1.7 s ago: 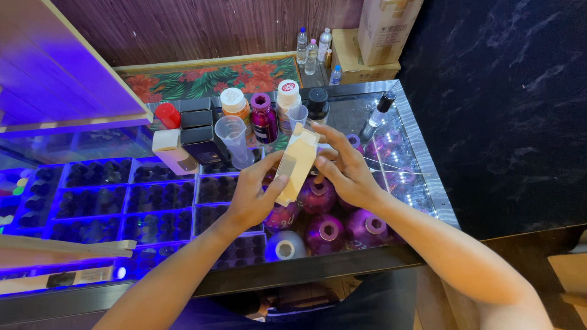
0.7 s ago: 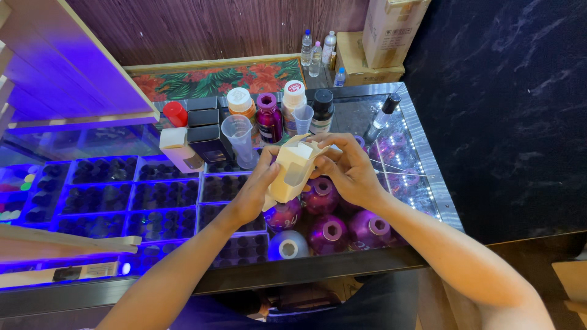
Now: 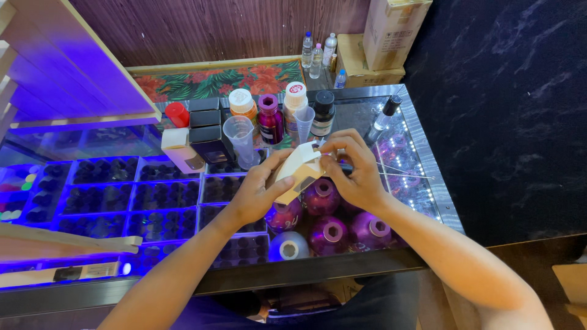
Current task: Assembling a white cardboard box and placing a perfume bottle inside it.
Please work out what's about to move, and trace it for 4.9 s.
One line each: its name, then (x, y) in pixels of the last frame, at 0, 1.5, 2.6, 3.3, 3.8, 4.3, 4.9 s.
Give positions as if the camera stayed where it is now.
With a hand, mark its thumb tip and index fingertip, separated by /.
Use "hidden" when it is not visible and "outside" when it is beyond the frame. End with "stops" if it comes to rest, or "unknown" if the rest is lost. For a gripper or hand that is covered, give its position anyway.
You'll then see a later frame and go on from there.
right hand: (323, 155)/(322, 148) (304, 175)/(313, 168) (308, 174)/(307, 163) (306, 176)/(305, 164) (308, 178)/(303, 170) (315, 163)/(317, 148) (304, 181)/(300, 175)

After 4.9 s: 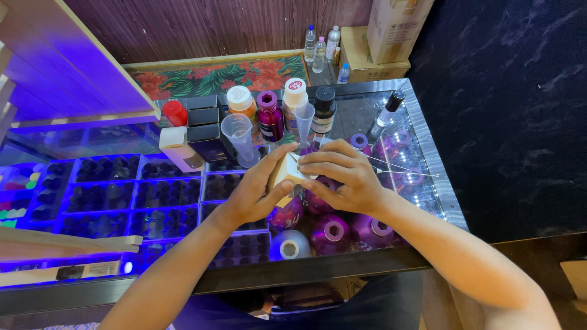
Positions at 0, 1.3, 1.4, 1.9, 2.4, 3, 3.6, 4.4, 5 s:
white cardboard box: (289, 172) (290, 170) (289, 169) (290, 171) (289, 172) (289, 172) (287, 168) (297, 159) (295, 160)
left hand: (291, 181)/(296, 141) (286, 181)/(293, 146) (285, 178)/(290, 142) (290, 182)/(294, 146) (292, 181)/(297, 148) (292, 183)/(295, 149) (285, 177)/(290, 144) (289, 169)/(280, 137) (301, 177)/(288, 145)
right hand: (303, 180)/(299, 173) (311, 173)/(322, 149) (312, 169)/(322, 152) (306, 169)/(307, 165) (309, 175)/(306, 170) (309, 175)/(303, 171) (301, 179)/(299, 160) (305, 173)/(304, 144) (312, 166)/(314, 140)

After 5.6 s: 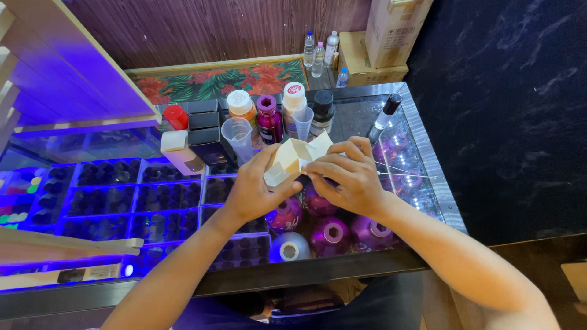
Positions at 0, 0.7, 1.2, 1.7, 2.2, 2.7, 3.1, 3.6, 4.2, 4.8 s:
white cardboard box: (292, 162) (295, 176) (298, 177) (289, 171) (292, 174) (291, 175) (291, 175) (293, 173) (294, 174) (298, 172)
clear perfume bottle with black cap: (383, 118) (383, 118) (383, 118) (383, 118) (383, 118) (383, 118) (383, 116) (357, 119) (353, 121) (312, 160)
left hand: (305, 183)/(288, 148) (307, 190)/(298, 161) (308, 191)/(302, 160) (302, 187)/(288, 151) (302, 187)/(290, 152) (301, 190)/(288, 155) (303, 192)/(287, 155) (291, 178)/(290, 138) (304, 190)/(295, 159) (308, 194)/(299, 158)
right hand: (313, 169)/(308, 171) (315, 161)/(308, 154) (311, 163)/(316, 156) (316, 158)/(307, 154) (320, 166)/(305, 158) (383, 115)/(431, 94) (375, 114)/(400, 90) (355, 122)/(386, 94) (358, 125)/(380, 99) (315, 168)/(320, 142)

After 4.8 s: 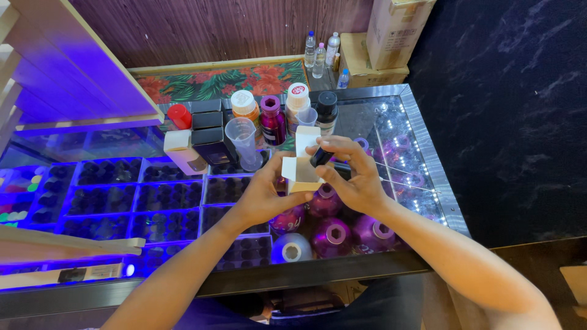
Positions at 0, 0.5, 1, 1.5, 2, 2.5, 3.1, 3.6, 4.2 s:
clear perfume bottle with black cap: (317, 161) (307, 171) (303, 169) (298, 181) (299, 181) (306, 175) hidden hidden hidden
left hand: (311, 195)/(302, 160) (309, 193)/(298, 156) (310, 192)/(300, 156) (311, 197)/(300, 162) (313, 197)/(301, 163) (281, 172)/(288, 161) (299, 173)/(293, 154) (301, 170)/(296, 167) (308, 175)/(302, 163)
right hand: (318, 170)/(324, 144) (327, 170)/(305, 158) (336, 165)/(304, 161) (328, 168)/(314, 138) (320, 166)/(315, 134) (322, 164)/(320, 133) (315, 169)/(313, 132) (316, 168)/(304, 162) (306, 169)/(302, 143)

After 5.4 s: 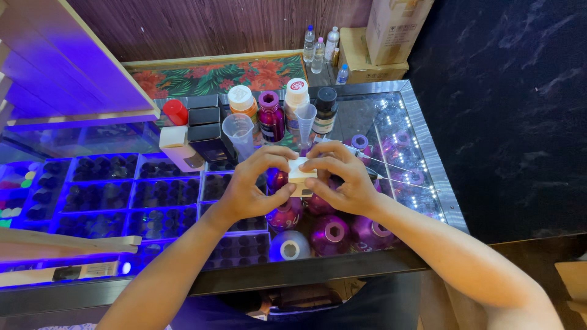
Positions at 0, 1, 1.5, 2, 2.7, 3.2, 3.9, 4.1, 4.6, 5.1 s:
white cardboard box: (302, 177) (300, 177) (297, 173) (304, 173) (304, 173) (305, 172) (238, 187) (194, 181) (180, 171) (182, 171)
left hand: (297, 185)/(291, 170) (298, 187)/(297, 183) (290, 174)/(289, 170) (304, 205)/(295, 140) (303, 208)/(298, 143) (305, 204)/(298, 143) (248, 221)/(236, 183) (203, 194)/(189, 172) (179, 184)/(169, 162) (192, 189)/(172, 161)
right hand: (308, 181)/(302, 168) (305, 183)/(306, 179) (295, 204)/(296, 156) (306, 209)/(310, 143) (307, 206)/(311, 143) (305, 206)/(307, 143) (242, 195)/(231, 172) (201, 188)/(189, 170) (185, 179)/(173, 160) (192, 185)/(172, 157)

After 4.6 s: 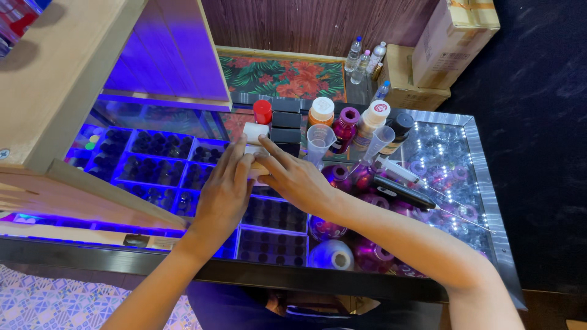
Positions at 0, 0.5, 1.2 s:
left hand: (251, 177)/(252, 157) (259, 184)/(255, 156) (347, 201)/(342, 218)
right hand: (258, 174)/(254, 155) (262, 181)/(257, 153) (388, 198)/(376, 212)

